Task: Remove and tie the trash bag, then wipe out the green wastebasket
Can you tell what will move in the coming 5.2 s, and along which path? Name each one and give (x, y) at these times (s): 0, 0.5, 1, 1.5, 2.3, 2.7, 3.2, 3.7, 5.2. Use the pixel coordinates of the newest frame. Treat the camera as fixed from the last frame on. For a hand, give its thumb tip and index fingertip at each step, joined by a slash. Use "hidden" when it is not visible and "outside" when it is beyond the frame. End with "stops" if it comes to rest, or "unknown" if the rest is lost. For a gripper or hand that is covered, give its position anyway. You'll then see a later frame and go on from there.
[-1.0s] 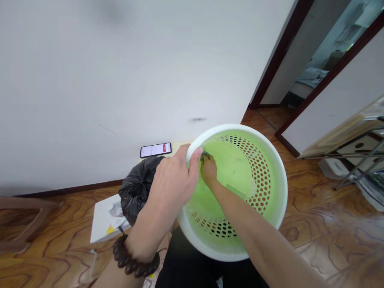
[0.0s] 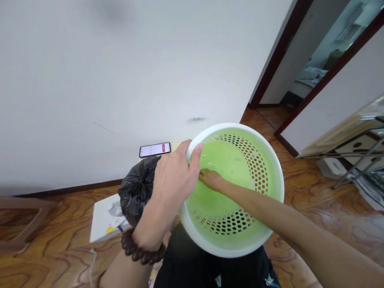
green plastic wastebasket: (231, 190) (229, 179) (226, 182) (226, 184) (225, 186) (227, 187) (224, 189) (229, 188) (226, 176)
small gray wiping cloth: (202, 173) (198, 163) hidden hidden hidden (200, 155) (196, 172) (201, 169) (212, 156)
left hand: (201, 148)/(194, 145) (200, 145)/(193, 144) (191, 151)/(183, 145) (192, 150)/(186, 144) (192, 147)/(186, 150) (191, 148)/(187, 148) (186, 152)/(182, 147) (196, 152)/(187, 149) (195, 148)/(188, 144)
right hand: (200, 178)/(199, 173) (192, 173)/(192, 168) unknown

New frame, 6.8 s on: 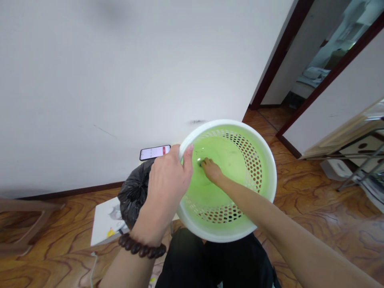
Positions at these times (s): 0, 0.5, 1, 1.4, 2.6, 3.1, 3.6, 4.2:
green plastic wastebasket: (226, 181) (225, 182) (226, 186) (224, 178) (228, 183) (211, 159) (207, 152) (206, 152)
small gray wiping cloth: (202, 163) (197, 173) (205, 155) (207, 158) hidden (221, 166) (230, 150) (234, 139)
left hand: (194, 151)/(184, 155) (190, 149)/(182, 152) (191, 166)/(194, 130) (185, 165)/(189, 131) (186, 170)/(193, 146) (175, 146)/(174, 130) (181, 146)/(168, 127) (199, 162)/(195, 172)
right hand: (198, 178)/(198, 171) (203, 175)/(195, 171) (203, 166)/(200, 164) (205, 168)/(203, 166) unknown

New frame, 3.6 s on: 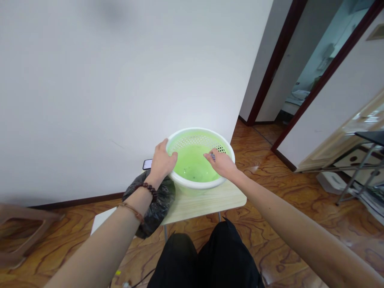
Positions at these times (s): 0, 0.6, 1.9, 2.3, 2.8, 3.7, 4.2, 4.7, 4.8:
green plastic wastebasket: (199, 160) (196, 159) (196, 146) stops
small gray wiping cloth: (212, 156) (216, 149) (203, 201) (204, 198) (209, 199) (227, 200) (229, 191) (224, 193) (225, 195)
left hand: (175, 153)/(167, 140) (187, 163)/(184, 172) (201, 210)/(197, 204) (208, 214)/(204, 202) (203, 206)/(200, 203) (231, 199)/(230, 188) (229, 189)/(225, 191) (211, 189)/(212, 189) (208, 190)/(210, 187)
right hand: (206, 156)/(211, 156) (214, 145)/(216, 144) (209, 209)/(207, 202) (211, 208)/(209, 202) (226, 199)/(222, 195) (240, 185)/(236, 184) (243, 179)/(240, 178) (230, 190)/(225, 187) (232, 182)/(229, 180)

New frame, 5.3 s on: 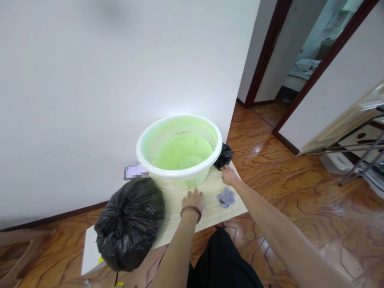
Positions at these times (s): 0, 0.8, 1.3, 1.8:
empty black trash bag: (224, 157) (233, 240) (193, 210) (191, 161)
left hand: (201, 208)/(204, 194) (224, 245)/(213, 205) (126, 213)/(143, 196) (151, 154)/(140, 150)
right hand: (225, 177)/(221, 171) (248, 255)/(228, 229) (261, 198)/(247, 187) (243, 140)/(239, 137)

